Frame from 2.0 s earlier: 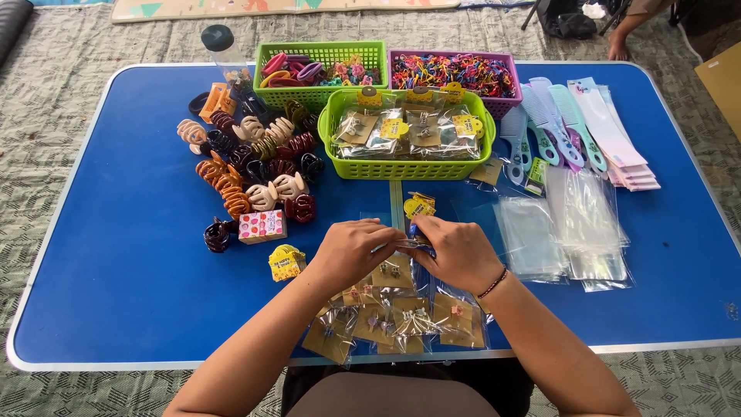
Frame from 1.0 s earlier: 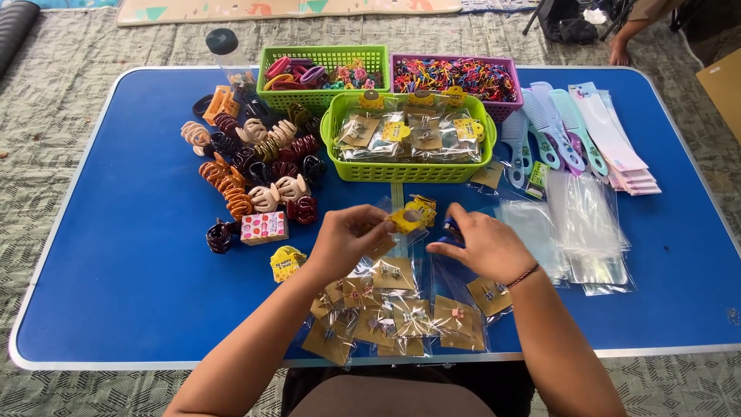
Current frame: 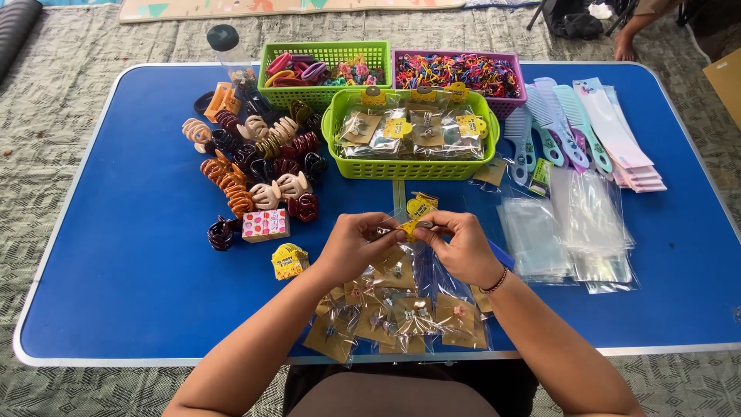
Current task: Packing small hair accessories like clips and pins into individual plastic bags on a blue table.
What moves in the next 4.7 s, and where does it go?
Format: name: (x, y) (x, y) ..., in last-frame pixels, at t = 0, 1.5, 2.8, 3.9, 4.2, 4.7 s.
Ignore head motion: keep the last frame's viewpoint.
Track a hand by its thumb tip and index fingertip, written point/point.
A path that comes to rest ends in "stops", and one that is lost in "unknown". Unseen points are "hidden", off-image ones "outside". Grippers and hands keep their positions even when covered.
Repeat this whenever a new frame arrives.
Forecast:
clear accessory bag with yellow tag: (390, 247) (370, 114) (381, 126) stops
clear bag with blue clips on card: (395, 272) (395, 272) (374, 257) (379, 236) (388, 242) (390, 246)
left hand: (404, 236)/(406, 235) (377, 209)/(378, 186) (365, 232)/(367, 228) (373, 202)/(394, 180) (372, 202)/(406, 188) (366, 204)/(388, 204)
right hand: (414, 226)/(409, 235) (372, 119)/(384, 118) (439, 188)/(426, 177) (396, 232)/(386, 219) (415, 211)/(415, 207) (426, 204)/(414, 205)

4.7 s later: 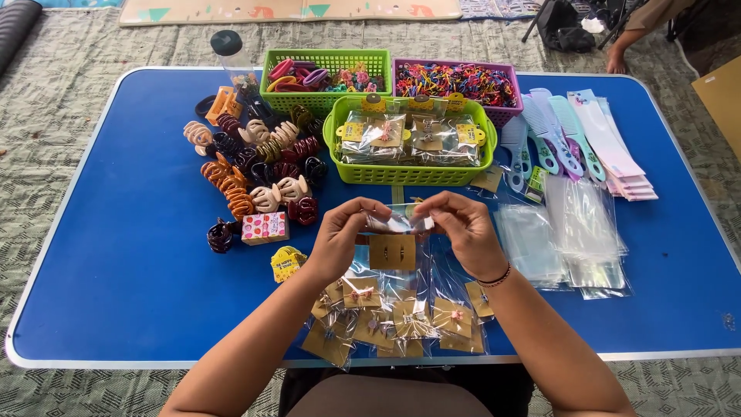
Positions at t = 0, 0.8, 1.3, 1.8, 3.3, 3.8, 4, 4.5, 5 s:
yellow header tag: hidden hidden hidden hidden (431, 201) (416, 229) (418, 225) stops
left hand: (368, 208)/(389, 208) (394, 216)/(395, 213) (396, 222)/(395, 221) (391, 217)/(391, 215) (399, 239)/(403, 238) (401, 240)/(400, 236) (401, 237)/(400, 233) stops
right hand: (426, 208)/(414, 208) (411, 221)/(424, 186) (420, 226)/(431, 195) (421, 229)/(431, 197) (441, 221)/(437, 188) (416, 237)/(410, 211) (411, 232)/(410, 209) stops

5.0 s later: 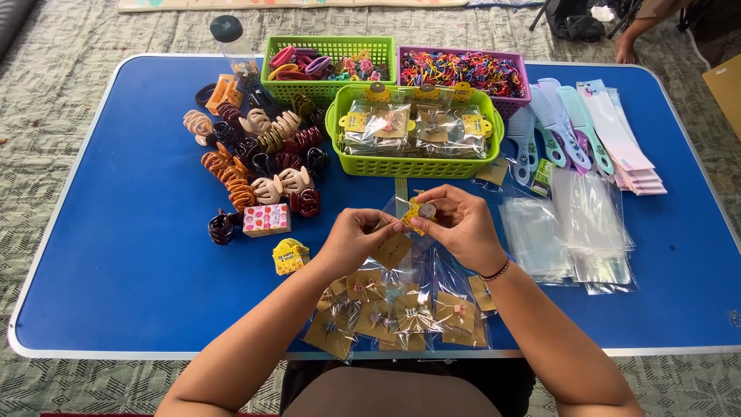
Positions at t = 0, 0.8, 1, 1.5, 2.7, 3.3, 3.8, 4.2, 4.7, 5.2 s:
blue stapler: (501, 252) (501, 252) (501, 252) (501, 252) (452, 207) (455, 209) (453, 210) (425, 224) (422, 229) (422, 231)
yellow header tag: (418, 215) (415, 216) (416, 216) (415, 217) (408, 208) (408, 209) (406, 210) (411, 230) hidden hidden
left hand: (402, 226)/(403, 226) (401, 227)/(403, 225) (401, 226)/(403, 225) (403, 224)/(405, 221) (399, 212)/(399, 211) (397, 214)/(399, 210) (392, 215)/(396, 210) (397, 230)/(404, 225) (399, 234)/(407, 233) (400, 232)/(405, 234)
right hand: (412, 222)/(414, 199) (409, 221)/(405, 202) (410, 221)/(405, 201) (409, 224)/(406, 200) (423, 216)/(434, 183) (425, 218)/(437, 189) (422, 225)/(431, 192) (406, 242)/(411, 210) (408, 243)/(415, 218) (408, 245)/(417, 223)

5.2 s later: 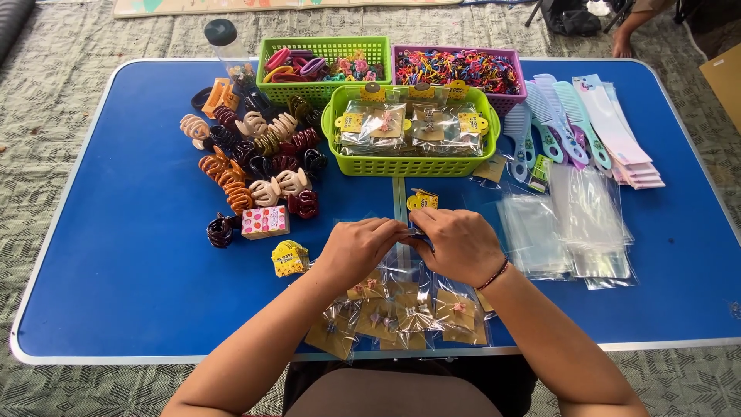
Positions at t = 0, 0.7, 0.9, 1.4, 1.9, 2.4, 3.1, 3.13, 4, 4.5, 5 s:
blue stapler: (417, 231) (459, 216) (461, 230) (499, 240) stops
clear bag with blue clips on card: (399, 237) (377, 228) (379, 230) (387, 241) (389, 242) (388, 243) (473, 111) (466, 111) (459, 123) stops
yellow header tag: hidden (398, 205) (398, 204) (412, 219) (412, 222) (413, 221) hidden hidden (423, 123) stops
clear bag with pink clips on card: (366, 286) (366, 286) (366, 286) (366, 286) (366, 286) (366, 286) (366, 286) (366, 286) (366, 286) (363, 278) (377, 250)
clear bag with small clips on card: (331, 291) (331, 291) (331, 291) (331, 291) (331, 291) (331, 291) (331, 291) (331, 291) (331, 291) (329, 289) (351, 248)
left hand: (397, 232)/(402, 234) (385, 210)/(386, 209) (385, 209)/(385, 207) (397, 227)/(401, 219) (395, 228)/(401, 222) (395, 228)/(401, 220) (365, 194)/(358, 166) (364, 195)/(361, 169) (379, 262)/(384, 237) (364, 241)/(354, 219) (359, 215)/(362, 210)
right hand: (406, 245)/(414, 223) (440, 234)/(457, 211) (445, 250)/(452, 219) (409, 227)/(407, 226) (411, 223)/(407, 227) (411, 218)/(409, 226) (482, 113)/(488, 113) (469, 116)/(476, 113) (505, 172)/(503, 171) (467, 182)/(464, 185) (413, 215)/(409, 207)

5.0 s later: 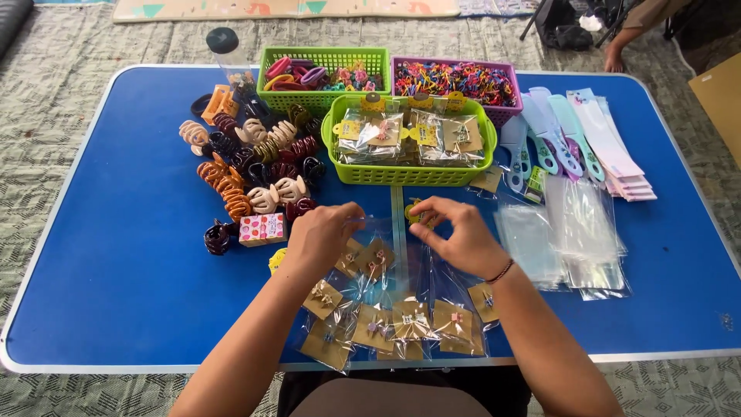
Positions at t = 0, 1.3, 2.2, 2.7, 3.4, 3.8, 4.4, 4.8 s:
clear bag with pink clips on card: (375, 259) (393, 246) (408, 277) (400, 248) (394, 247) (388, 245) stops
left hand: (357, 224)/(360, 218) (360, 195)/(344, 159) (407, 258)/(401, 212) (362, 206)/(409, 202) (363, 205)/(386, 199) (392, 224)/(381, 181) (397, 220)/(401, 216) (400, 223)/(402, 222)
right hand: (412, 224)/(408, 216) (404, 225)/(401, 230) (405, 245)/(399, 203) (410, 220)/(418, 218) (423, 213)/(408, 214) (412, 223)/(401, 208) (412, 223)/(412, 193) (410, 223)/(409, 198)

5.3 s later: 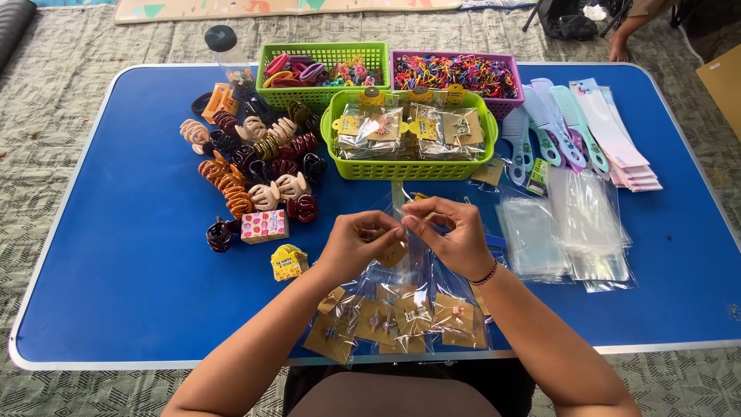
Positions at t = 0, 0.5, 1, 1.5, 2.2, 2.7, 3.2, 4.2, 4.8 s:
clear bag with pink clips on card: (391, 247) (380, 234) (368, 221) (368, 223) (369, 225) (369, 224) (371, 224) (373, 229) (374, 245)
stack of yellow tags: (418, 206) (418, 206) (418, 206) (420, 212) (423, 214) (421, 215) (422, 207) (430, 196) (419, 206)
clear bag with white clips on card: (412, 313) (412, 313) (412, 313) (412, 313) (412, 313) (412, 313) (410, 290) (408, 265) (400, 261)
left hand: (407, 232)/(408, 230) (395, 217)/(394, 218) (378, 203)/(378, 199) (381, 205)/(381, 202) (382, 206)/(383, 203) (380, 204)/(383, 202) (377, 205)/(379, 202) (386, 209)/(387, 208) (387, 243)/(389, 241)
right hand: (406, 218)/(402, 207) (443, 191)/(436, 184) (455, 206)/(454, 192) (431, 192)/(428, 193) (442, 188)/(444, 176) (417, 242)/(420, 205) (420, 233)/(420, 201) (423, 225)/(405, 223) (423, 212)/(422, 204)

